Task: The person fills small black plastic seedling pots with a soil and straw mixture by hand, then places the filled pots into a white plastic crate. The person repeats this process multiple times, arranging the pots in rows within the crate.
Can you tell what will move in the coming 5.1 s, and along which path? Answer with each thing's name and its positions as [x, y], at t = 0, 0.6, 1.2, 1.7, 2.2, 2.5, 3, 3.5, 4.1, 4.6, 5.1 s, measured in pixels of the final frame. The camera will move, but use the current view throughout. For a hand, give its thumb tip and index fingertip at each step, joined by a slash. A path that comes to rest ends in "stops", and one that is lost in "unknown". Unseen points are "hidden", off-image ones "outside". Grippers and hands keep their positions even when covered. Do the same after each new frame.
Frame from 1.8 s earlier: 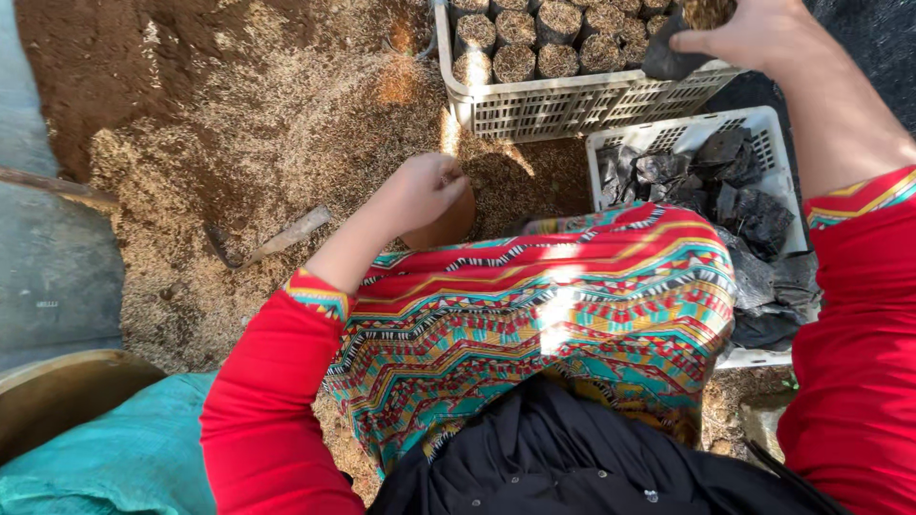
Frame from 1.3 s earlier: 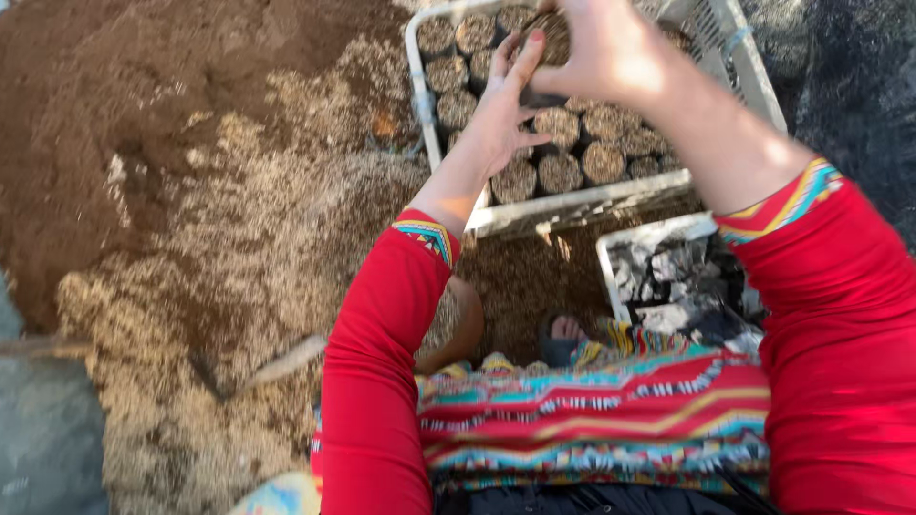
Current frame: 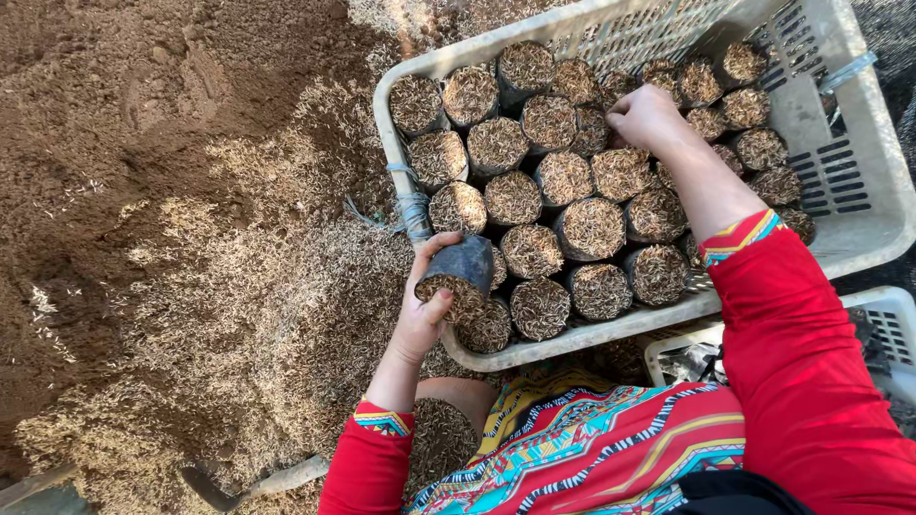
soil-filled black plastic seedling pot: [458, 276] [471, 280] [600, 136] [608, 107] [603, 120] [617, 117] [612, 107] [608, 112] [612, 105] [604, 113] [621, 102]
left hand: [449, 292]/[454, 236] [471, 297]/[464, 239] [565, 118]/[532, 104] [505, 265]/[516, 250] [500, 302]/[506, 287] [493, 311]/[501, 294] [493, 319]/[500, 301] [499, 328]/[506, 312] [497, 331]/[505, 313] [502, 334]/[509, 316] [497, 338]/[505, 321]
right hand: [610, 119]/[611, 114] [613, 112]/[618, 101] [596, 197]/[582, 80] [611, 147]/[608, 75] [602, 152]/[583, 92] [606, 115]/[610, 50] [599, 131]/[614, 77] [588, 127]/[605, 62] [600, 127]/[615, 79] [622, 137]/[601, 72] [640, 72]/[641, 54]

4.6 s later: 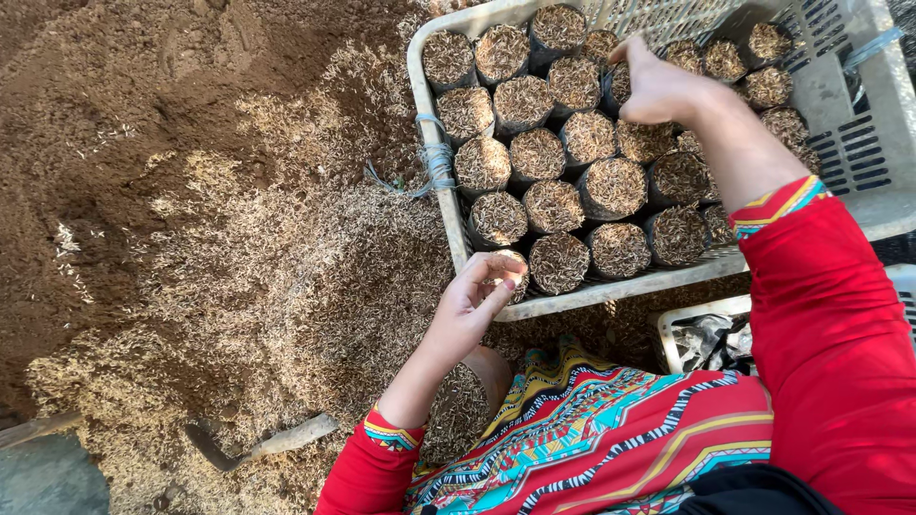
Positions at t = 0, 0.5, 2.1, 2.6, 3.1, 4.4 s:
soil-filled black plastic seedling pot: [623, 86] [640, 74] stops
black plastic seedling bag pot: hidden hidden [394, 441] [315, 485] [365, 479] [356, 364]
crumpled black plastic seedling bags: hidden hidden [359, 445] [351, 483] [384, 449] outside
left hand: [513, 283]/[521, 268] [508, 287]/[517, 272] [383, 463]/[374, 461] outside [352, 493]/[319, 487] [339, 370]/[334, 381]
right hand: [638, 112]/[622, 50] [660, 51]/[662, 36] unknown

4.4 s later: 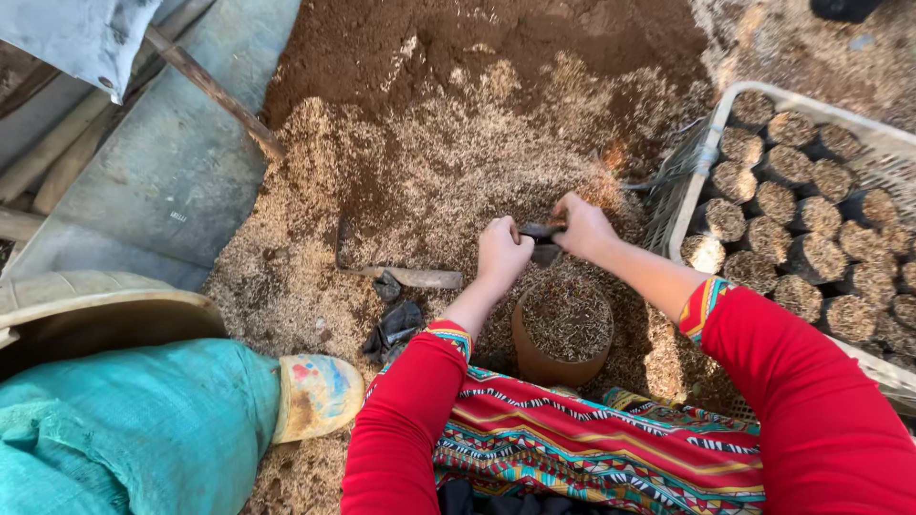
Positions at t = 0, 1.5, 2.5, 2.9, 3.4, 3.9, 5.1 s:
black plastic seedling bag pot: [538, 242] [512, 244] [510, 254] [520, 260] [538, 251] [526, 250] [530, 256]
left hand: [523, 236]/[512, 240] [494, 253]/[503, 250] [519, 270]/[510, 257] [509, 268]/[509, 264] [522, 258]/[529, 239] [528, 261]/[519, 250] [512, 263]/[523, 237]
right hand: [558, 239]/[559, 216] [530, 259]/[521, 237] [525, 266]/[514, 234] [582, 212]/[570, 191] [561, 264]/[571, 234] [525, 230]/[532, 210] [557, 248]/[551, 241]

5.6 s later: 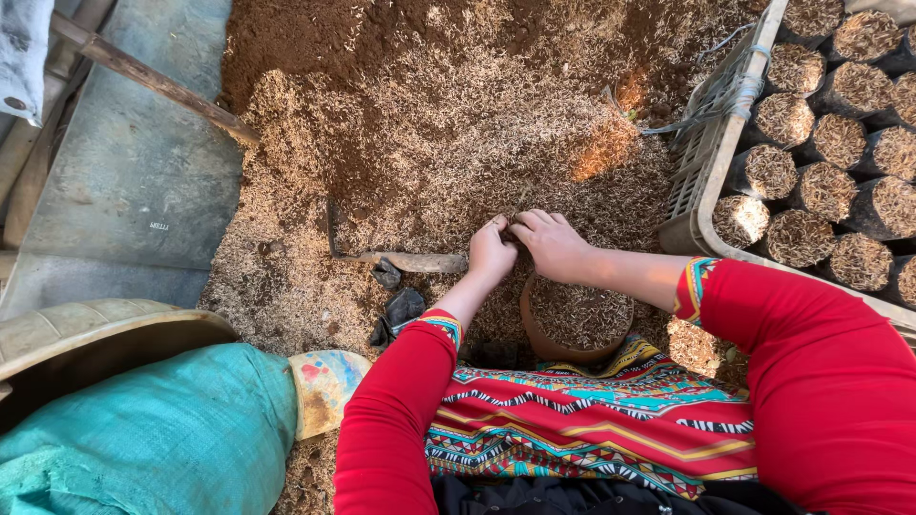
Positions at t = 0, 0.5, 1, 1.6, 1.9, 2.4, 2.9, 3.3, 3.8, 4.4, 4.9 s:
black plastic seedling bag pot: [514, 235] [521, 232] [521, 234] [524, 238] [520, 242] [514, 242] [518, 237] [554, 258] [559, 269] [558, 261] [569, 258]
left hand: [507, 239]/[505, 219] [502, 244]/[508, 208] [509, 250]/[502, 219] [505, 235]/[495, 242] [503, 235]/[494, 242] [495, 239]/[492, 242] [492, 232]/[486, 231] [531, 257]/[523, 263] [542, 256]/[532, 262] [539, 246]/[534, 254] [558, 238]/[552, 253]
right hand: [532, 254]/[511, 224] [543, 210]/[531, 204] [571, 130]/[568, 129] [555, 245]/[538, 213] [537, 222]/[531, 214] [519, 250]/[513, 245] [556, 244]/[554, 218] [573, 222]/[564, 215] [572, 274]/[562, 251] [565, 265]/[557, 256] [580, 256]/[569, 250]

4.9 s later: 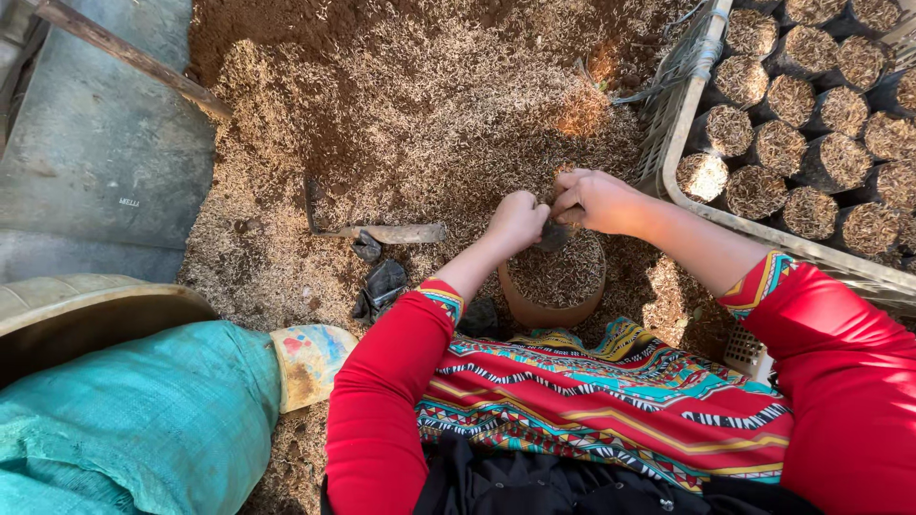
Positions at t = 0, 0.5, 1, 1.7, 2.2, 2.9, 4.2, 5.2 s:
left hand: [544, 208]/[538, 224] [533, 207]/[530, 221] [526, 265]/[543, 236] [535, 227]/[522, 231] [548, 204]/[528, 218] [543, 236]/[543, 254] [543, 226]/[533, 222] [546, 219]/[538, 218]
right hand: [566, 225]/[555, 219] [563, 219]/[567, 207] [573, 208]/[579, 202] [563, 258]/[557, 244] [574, 240]/[557, 216] [567, 241]/[549, 227] [613, 225]/[572, 205] [572, 237]/[560, 212]

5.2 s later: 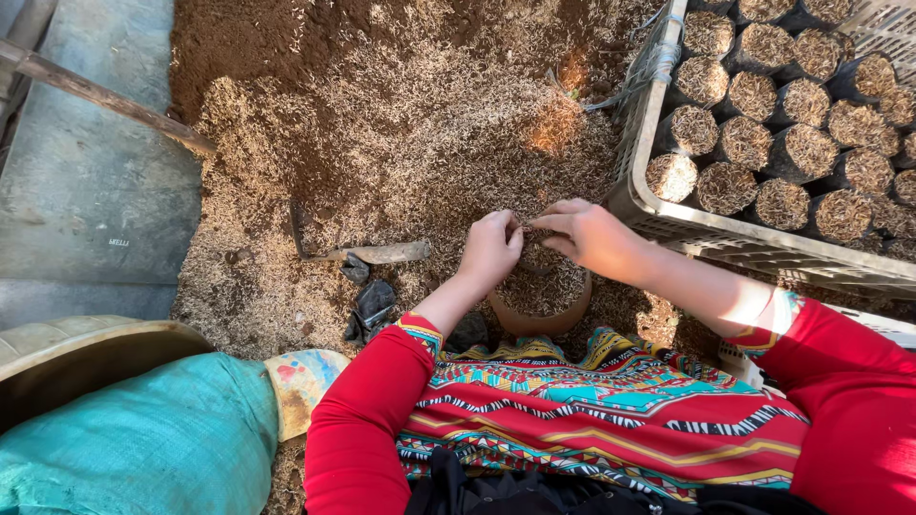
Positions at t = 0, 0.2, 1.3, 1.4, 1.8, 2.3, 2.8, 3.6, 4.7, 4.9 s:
left hand: [520, 230]/[513, 230] [518, 232]/[512, 232] [519, 237]/[513, 246] [522, 237]/[515, 246] [523, 241]/[518, 253] [529, 237]/[515, 246] [518, 238]/[508, 251] [521, 247]/[513, 253] [529, 231]/[528, 225] [528, 234]/[527, 226]
right hand: [544, 247]/[531, 224] [544, 263]/[526, 249] [551, 255]/[530, 240] [556, 260]/[531, 242] [558, 264]/[537, 254] [578, 227]/[563, 220] [571, 312]/[560, 290] [554, 266]/[532, 249] [553, 256]/[540, 245] [565, 265]/[537, 250]

